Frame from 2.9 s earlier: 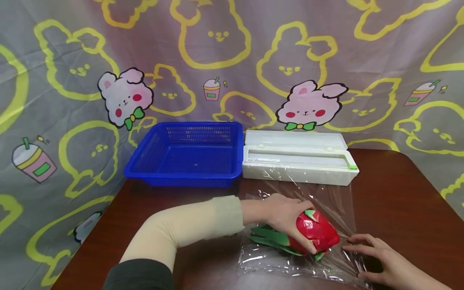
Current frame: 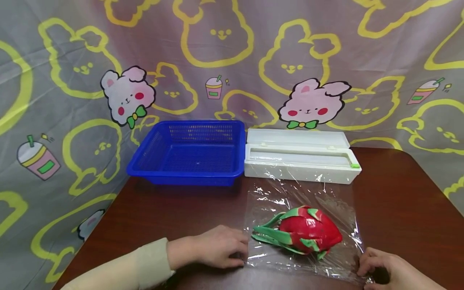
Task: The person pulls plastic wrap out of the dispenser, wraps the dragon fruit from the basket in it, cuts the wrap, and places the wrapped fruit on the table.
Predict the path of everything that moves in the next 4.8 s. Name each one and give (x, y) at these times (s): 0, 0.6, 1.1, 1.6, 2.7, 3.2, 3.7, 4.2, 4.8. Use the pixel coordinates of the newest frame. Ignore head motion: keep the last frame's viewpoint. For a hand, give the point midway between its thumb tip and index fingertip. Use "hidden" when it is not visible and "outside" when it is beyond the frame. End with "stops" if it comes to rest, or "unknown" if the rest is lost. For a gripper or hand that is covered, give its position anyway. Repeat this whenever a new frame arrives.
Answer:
clear plastic wrap sheet: (302, 230) (303, 229) (304, 225) (304, 223) stops
left hand: (242, 264) (243, 264) (244, 264) (249, 246) (271, 215) (277, 217) (277, 219) (273, 213) (277, 232)
right hand: (363, 284) (367, 281) (367, 273) (364, 256) (337, 232) (335, 227) (334, 228) (340, 226) (345, 239)

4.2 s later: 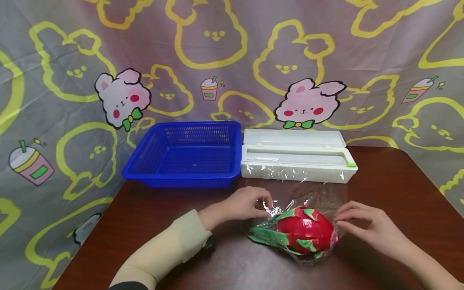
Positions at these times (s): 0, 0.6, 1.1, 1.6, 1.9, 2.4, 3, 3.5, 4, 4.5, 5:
red and green dragon fruit: (302, 232) (302, 232) (302, 232) (302, 232) (302, 232) (302, 231) (301, 229) (299, 225) (298, 223) (302, 221) (300, 217)
clear plastic wrap sheet: (299, 220) (299, 221) (299, 222) (298, 220) (299, 220) (298, 219) (298, 218) (298, 216) (297, 214) (300, 213) (299, 210)
left hand: (270, 214) (274, 233) (274, 232) (274, 233) (276, 234) (275, 233) (275, 231) (274, 225) (275, 220) (280, 223) (281, 213)
right hand: (336, 226) (341, 239) (347, 256) (338, 240) (335, 237) (335, 238) (332, 236) (329, 229) (328, 224) (331, 223) (329, 216)

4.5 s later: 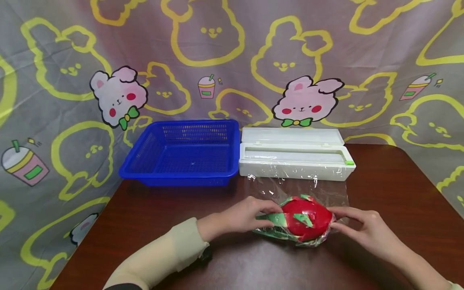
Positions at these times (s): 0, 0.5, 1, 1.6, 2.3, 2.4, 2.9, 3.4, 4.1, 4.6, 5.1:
red and green dragon fruit: (300, 220) (299, 215) (297, 211) (297, 209) (297, 207) (297, 207) (296, 202) (295, 198) (293, 192) stops
clear plastic wrap sheet: (298, 212) (297, 209) (296, 205) (297, 204) (297, 203) (297, 203) (296, 200) (296, 196) (295, 190) stops
left hand: (278, 221) (279, 212) (279, 205) (278, 202) (280, 200) (280, 199) (278, 190) (284, 199) (281, 192) (282, 189) (279, 188)
right hand: (329, 221) (327, 214) (325, 204) (326, 198) (319, 212) (318, 210) (315, 202) (311, 193) (312, 191) (307, 194) (305, 192)

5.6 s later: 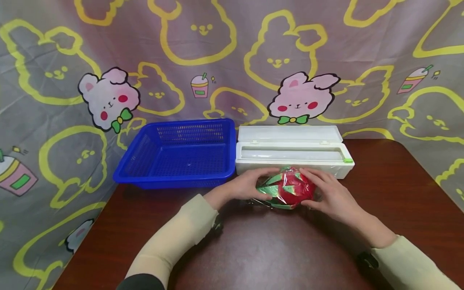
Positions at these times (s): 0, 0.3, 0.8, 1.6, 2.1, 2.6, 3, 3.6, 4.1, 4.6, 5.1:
clear plastic wrap sheet: (291, 188) (290, 187) (290, 187) (288, 188) (288, 189) (290, 190) (291, 189) (292, 188) (294, 189) (296, 189) (305, 184)
left hand: (278, 185) (282, 184) (283, 184) (286, 186) (286, 187) (287, 188) (289, 189) (288, 189) (288, 189) (288, 189) (287, 181)
right hand: (303, 190) (301, 187) (301, 185) (301, 187) (302, 186) (303, 187) (306, 188) (307, 188) (308, 188) (312, 187) (317, 184)

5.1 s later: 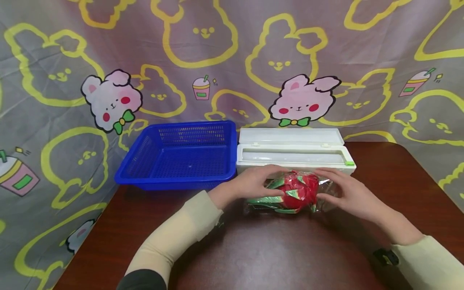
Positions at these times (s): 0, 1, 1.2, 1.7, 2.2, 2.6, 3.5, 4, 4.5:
left hand: (287, 183) (325, 158) (335, 157) (341, 159) (345, 162) stops
right hand: (318, 187) (358, 168) (358, 169) (354, 167) stops

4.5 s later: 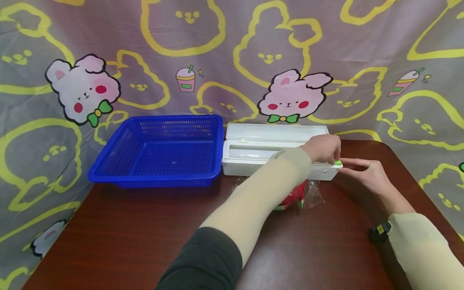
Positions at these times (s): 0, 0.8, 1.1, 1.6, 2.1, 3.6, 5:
green cutter slider: (337, 163) (334, 162) (334, 162) (334, 163) (333, 162) (319, 161) (318, 161)
left hand: (336, 162) (330, 160) (330, 161) (333, 163) (332, 163) (319, 162) (317, 161)

